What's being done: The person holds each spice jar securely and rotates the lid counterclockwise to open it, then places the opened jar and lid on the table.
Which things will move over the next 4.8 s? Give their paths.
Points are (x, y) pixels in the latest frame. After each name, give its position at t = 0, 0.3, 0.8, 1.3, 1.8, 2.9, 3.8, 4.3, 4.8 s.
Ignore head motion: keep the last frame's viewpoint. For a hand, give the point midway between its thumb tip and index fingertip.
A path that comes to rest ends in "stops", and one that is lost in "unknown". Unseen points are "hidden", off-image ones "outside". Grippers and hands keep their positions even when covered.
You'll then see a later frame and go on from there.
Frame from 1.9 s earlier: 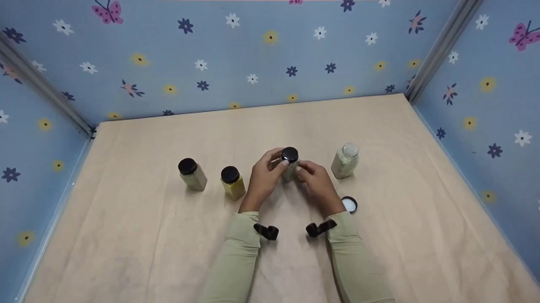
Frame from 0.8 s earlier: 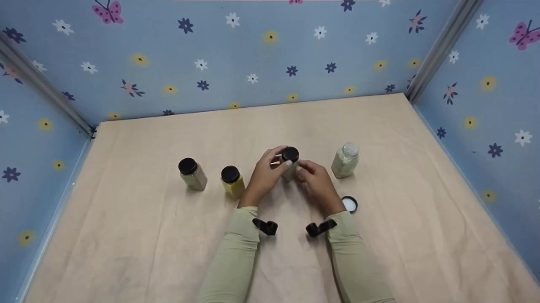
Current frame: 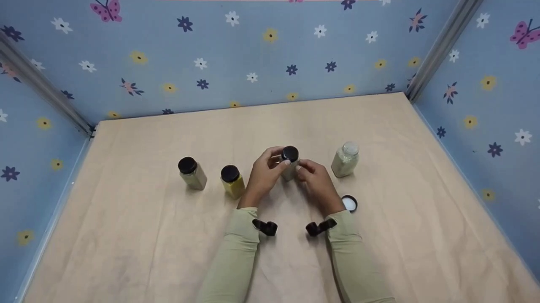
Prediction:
black screw-on jar lid: (289, 153) (289, 153) (290, 153) (289, 153) (289, 153) (290, 153) (290, 151) (282, 149) (276, 153)

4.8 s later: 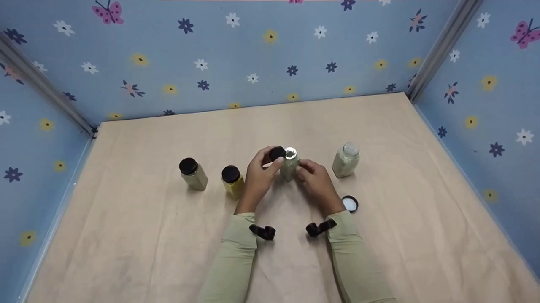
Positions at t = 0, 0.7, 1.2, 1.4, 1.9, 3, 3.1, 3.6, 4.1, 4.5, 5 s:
black screw-on jar lid: (277, 154) (273, 166) (273, 170) (274, 174) (277, 182) (281, 187) (281, 187) (283, 184) (289, 188) (290, 189) (293, 192)
left hand: (273, 148) (269, 160) (269, 166) (271, 169) (275, 178) (283, 182) (283, 181) (281, 181) (288, 184) stops

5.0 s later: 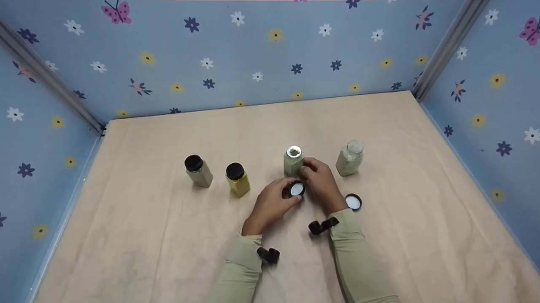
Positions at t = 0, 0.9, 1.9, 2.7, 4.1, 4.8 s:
black screw-on jar lid: (296, 189) (301, 197) stops
left hand: (292, 184) (296, 194) (299, 198) (292, 188) (253, 185) (232, 184)
right hand: (294, 160) (293, 160) (293, 160) (299, 163) (256, 178) (243, 177)

